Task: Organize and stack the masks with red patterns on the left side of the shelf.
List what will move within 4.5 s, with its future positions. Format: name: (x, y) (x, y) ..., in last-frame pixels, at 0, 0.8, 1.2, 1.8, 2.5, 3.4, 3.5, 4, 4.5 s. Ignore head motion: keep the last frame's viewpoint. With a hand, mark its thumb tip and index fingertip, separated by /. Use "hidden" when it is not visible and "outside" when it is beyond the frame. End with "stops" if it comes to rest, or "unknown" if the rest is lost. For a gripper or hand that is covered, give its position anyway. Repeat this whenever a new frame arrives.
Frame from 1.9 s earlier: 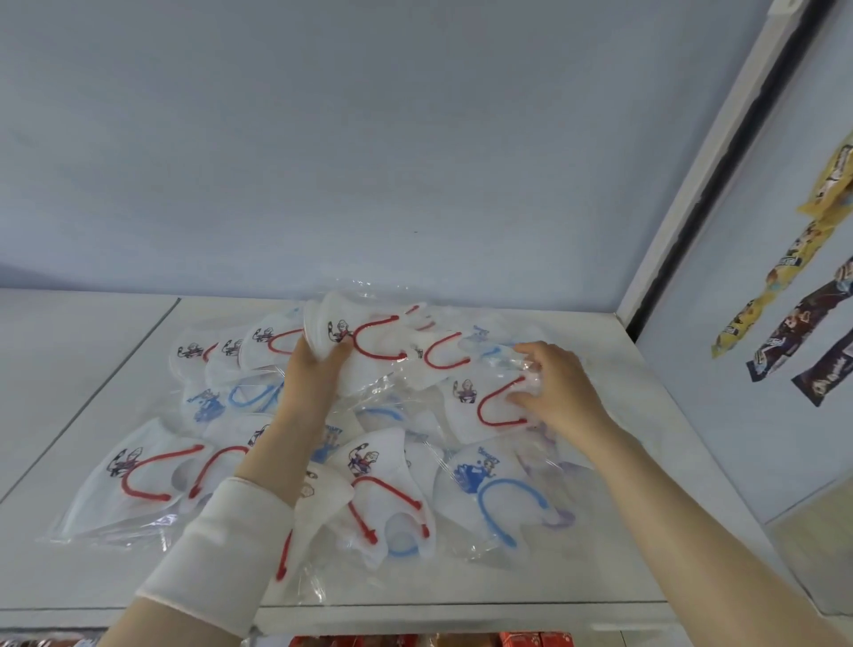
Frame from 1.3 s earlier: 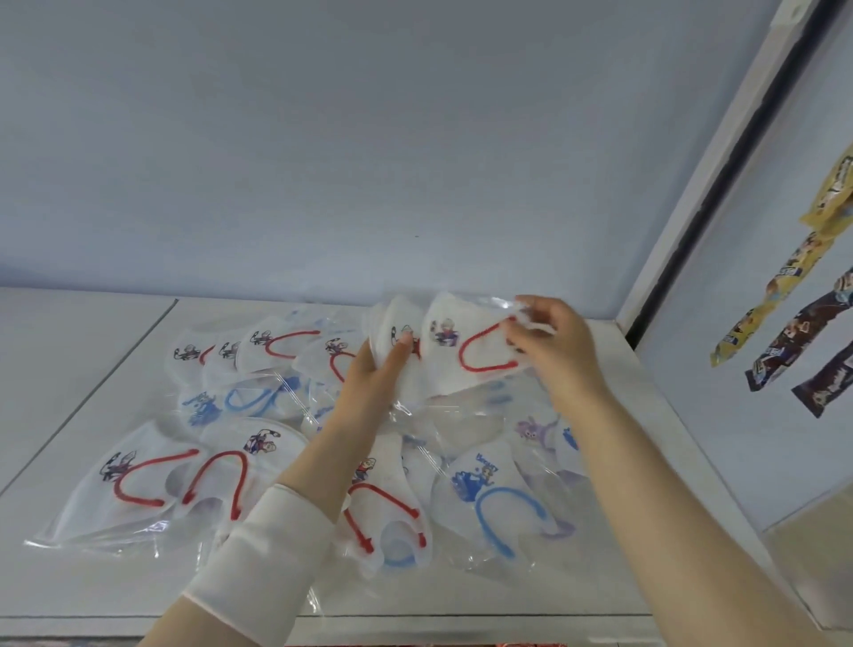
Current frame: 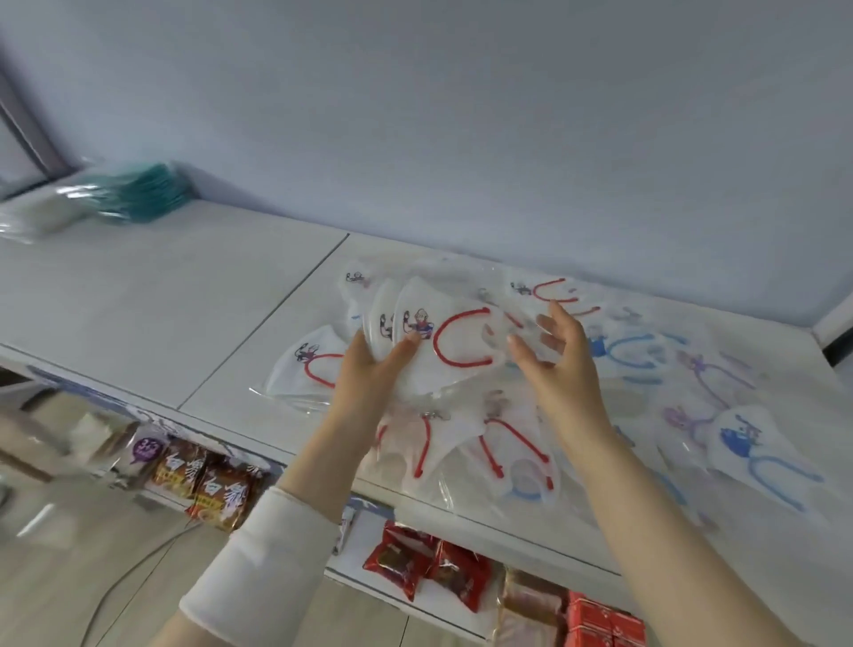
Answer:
stack of red-patterned masks: (437, 339) (228, 290) (294, 288) (309, 285) (321, 290) (363, 270) (337, 261) (324, 252) (304, 251)
wrapped mask with red loops: (309, 367) (359, 314) (326, 314) hidden hidden hidden hidden hidden hidden
wrapped mask with red loops: (401, 276) (401, 276) (401, 276) (401, 276) (401, 276) (401, 276) (407, 268) (429, 225) hidden
wrapped mask with red loops: (360, 280) (360, 280) (360, 280) (360, 280) (360, 280) (360, 280) (360, 280) (360, 280) (396, 281)
left hand: (417, 332)/(410, 322) (208, 282)/(207, 274) (299, 293)/(305, 277) (293, 279)/(297, 266) (309, 281)/(310, 267) (353, 266)/(354, 261) (330, 259)/(331, 256) (313, 248)/(317, 245) (296, 246)/(298, 244)
right hand: (509, 332)/(544, 293) (349, 345)/(372, 293) (323, 344)/(337, 278) (415, 348)/(466, 324) (432, 318)/(499, 295) (431, 290)/(447, 245) (431, 284)/(454, 246) (446, 251)/(463, 220) (376, 286)/(404, 235)

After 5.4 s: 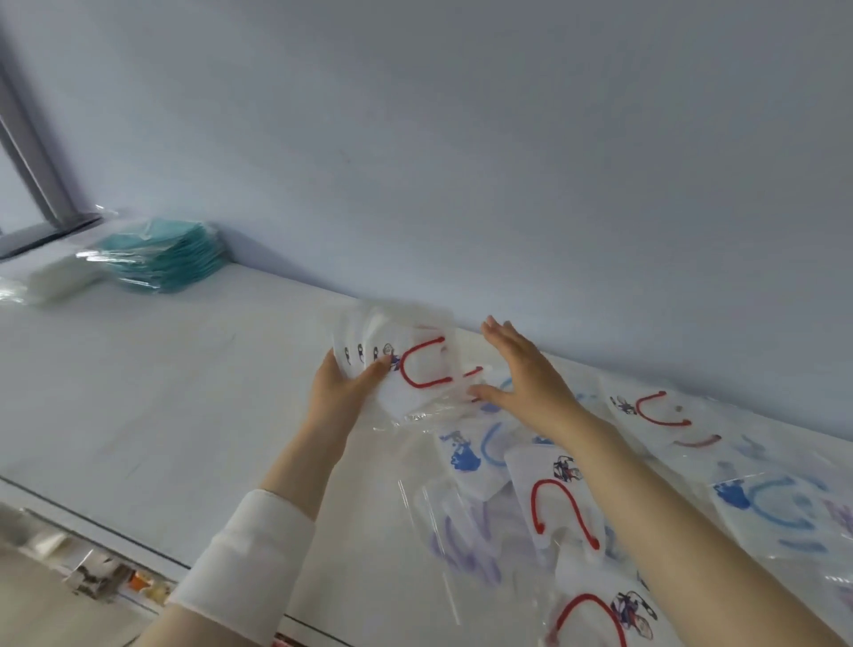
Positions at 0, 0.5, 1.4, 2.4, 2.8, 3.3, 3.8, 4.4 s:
stack of red-patterned masks: (403, 363) (337, 361) outside outside (828, 632) outside outside outside
wrapped mask with red loops: (473, 380) (482, 342) hidden hidden hidden hidden hidden hidden
left hand: (396, 356)/(384, 343) (334, 356)/(328, 350) (721, 494)/(680, 439) (732, 511)/(723, 489) (577, 383)/(546, 381) (164, 356)/(158, 356) (73, 302)/(51, 309) (81, 297)/(81, 306)
right hand: (463, 387)/(479, 316) (479, 361)/(493, 321) (724, 529)/outside (724, 529)/(754, 493) (608, 440)/(598, 421) (217, 402)/(232, 398) (106, 348)/(122, 343) (116, 330)/(147, 335)

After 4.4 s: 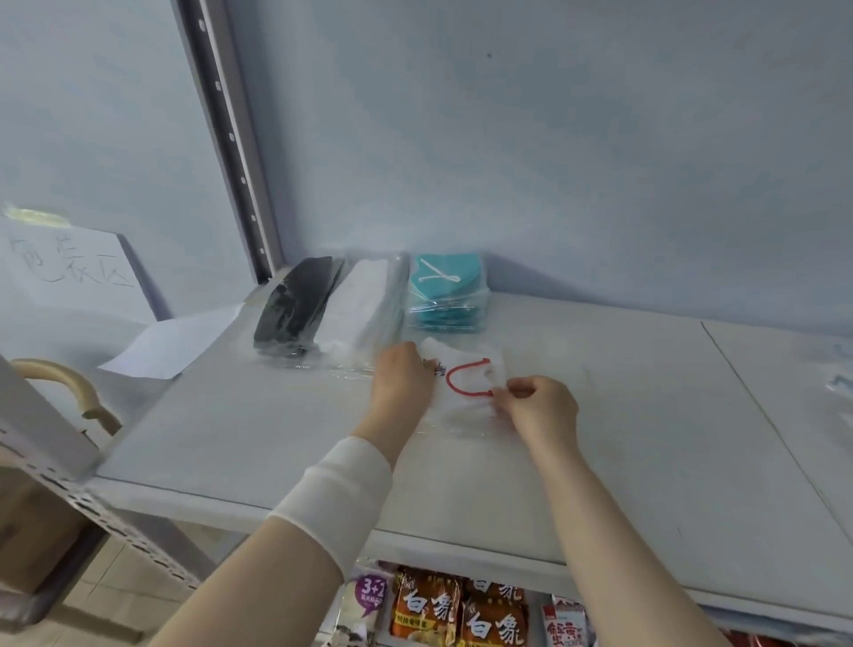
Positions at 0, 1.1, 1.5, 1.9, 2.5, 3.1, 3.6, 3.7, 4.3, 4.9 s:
stack of red-patterned masks: (461, 384) hidden hidden hidden outside outside hidden hidden hidden hidden
left hand: (429, 354)/(416, 363) outside outside outside outside outside outside outside outside outside
right hand: (496, 385)/(508, 383) outside outside outside outside outside outside outside outside outside

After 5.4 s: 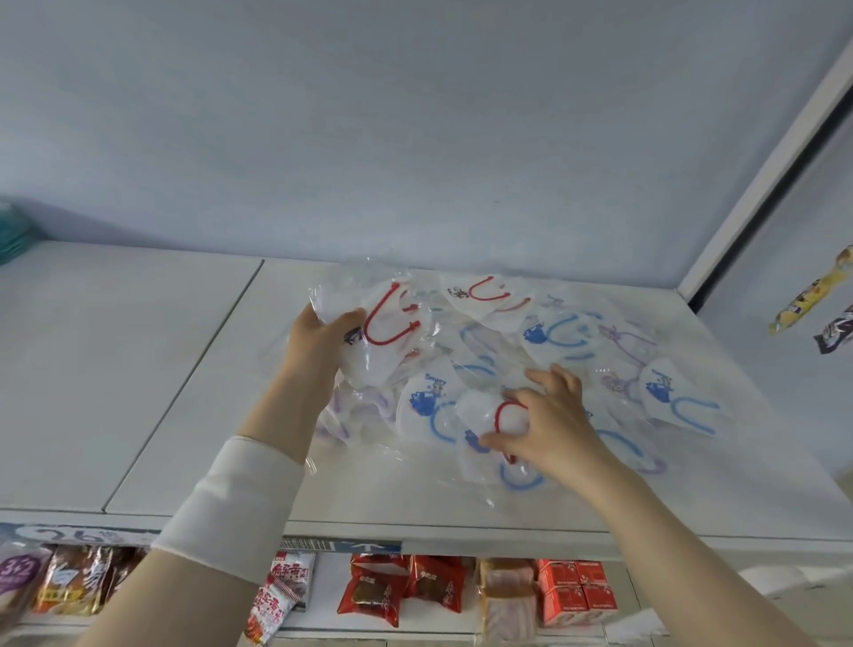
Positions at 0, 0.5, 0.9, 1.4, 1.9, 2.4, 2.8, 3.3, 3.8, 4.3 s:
stack of red-patterned masks: (376, 320) (404, 346) (396, 306) (385, 280) (389, 275) (396, 273) (484, 272) (526, 281) (537, 310) (425, 276)
wrapped mask with red loops: (496, 427) (442, 357) hidden hidden hidden hidden hidden hidden hidden hidden
pair of masks with red loops: (486, 295) (486, 295) (486, 295) (479, 293) (486, 291) (530, 243) (522, 220) hidden hidden hidden
left hand: (362, 315)/(357, 300) (409, 307)/(424, 312) (380, 296)/(376, 293) (369, 273)/(365, 275) (374, 269)/(372, 270) (381, 264)/(378, 263) (475, 263)/(471, 251) (519, 278)/(506, 251) (530, 305)/(515, 278) (389, 254)/(391, 258)
right hand: (467, 433)/(499, 377) (445, 401)/(418, 301) (489, 302)/(494, 250) (473, 318)/(480, 266) (483, 292)/(503, 254) (548, 225)/(554, 212) (531, 238)/(541, 228) (532, 302)/(551, 279) (537, 328)/(553, 305) (447, 294)/(457, 304)

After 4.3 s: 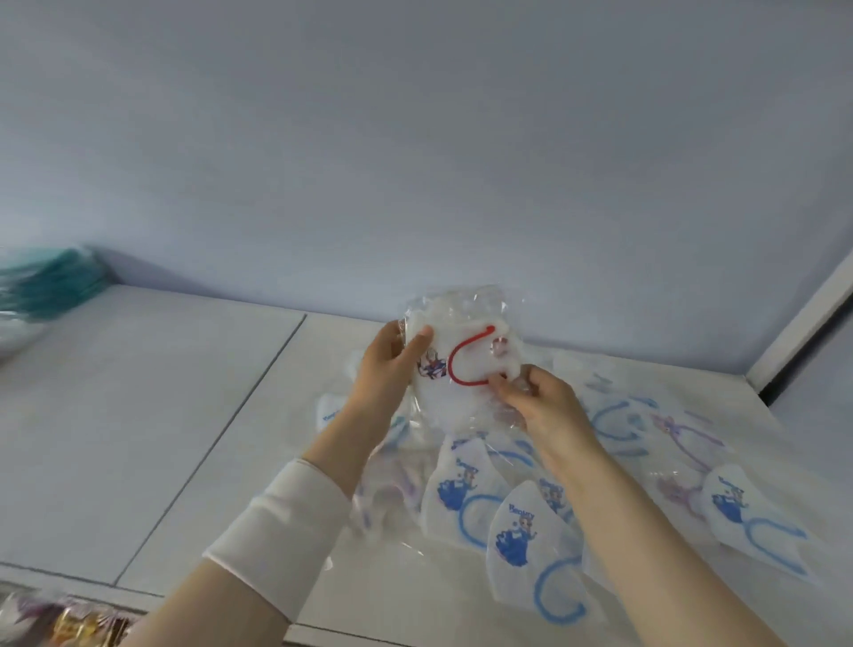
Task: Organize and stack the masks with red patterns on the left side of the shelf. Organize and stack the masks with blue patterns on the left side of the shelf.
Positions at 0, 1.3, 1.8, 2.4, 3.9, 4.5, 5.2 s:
stack of red-patterned masks: (462, 358) outside outside outside hidden hidden hidden
stack of blue-patterned masks: hidden hidden hidden hidden (586, 415) (578, 393) (519, 380)
left hand: (427, 331)/(429, 334) outside outside (167, 368)/(199, 324) (592, 429)/(539, 357) (562, 384)/(564, 377) (501, 370)/(510, 369)
right hand: (485, 375)/(494, 387) outside outside/(37, 332) (225, 396)/(273, 357) (715, 511)/(746, 481) (749, 483)/(761, 467) (613, 428)/(628, 369)

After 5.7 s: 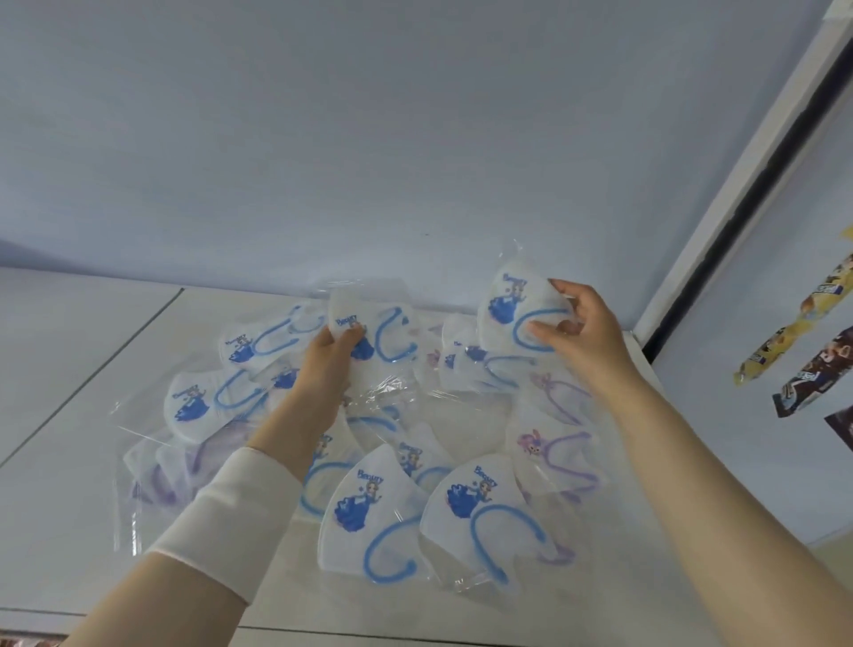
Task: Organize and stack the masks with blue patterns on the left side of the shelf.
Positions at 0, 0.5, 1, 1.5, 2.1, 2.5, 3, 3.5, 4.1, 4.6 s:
stack of blue-patterned masks: (376, 336) (384, 331) (376, 320) (365, 318) (389, 331) (403, 315) (414, 361) (352, 397) (395, 498) (458, 435)
wrapped masks with blue loops: (480, 360) (480, 360) (468, 382) (472, 367) (489, 370) (484, 342) hidden hidden hidden hidden
wrapped mask with blue loops: (481, 515) (481, 515) (481, 515) (481, 515) (481, 515) (481, 515) (481, 515) (498, 498) (465, 559) hidden
left hand: (360, 327)/(366, 326) (377, 323)/(378, 323) (367, 313)/(367, 316) (355, 308)/(356, 308) (373, 314)/(375, 309) (389, 304)/(393, 301) (400, 359)/(392, 350) (343, 394)/(334, 391) (416, 490)/(428, 474) (437, 425)/(441, 416)
right hand: (525, 325)/(544, 282) (490, 366)/(515, 317) (468, 381)/(496, 322) (476, 369)/(484, 315) (492, 368)/(514, 347) (489, 338)/(512, 311) (478, 415)/(512, 339) (495, 518)/(524, 431) (466, 508)/(453, 448) (500, 440)/(525, 377)

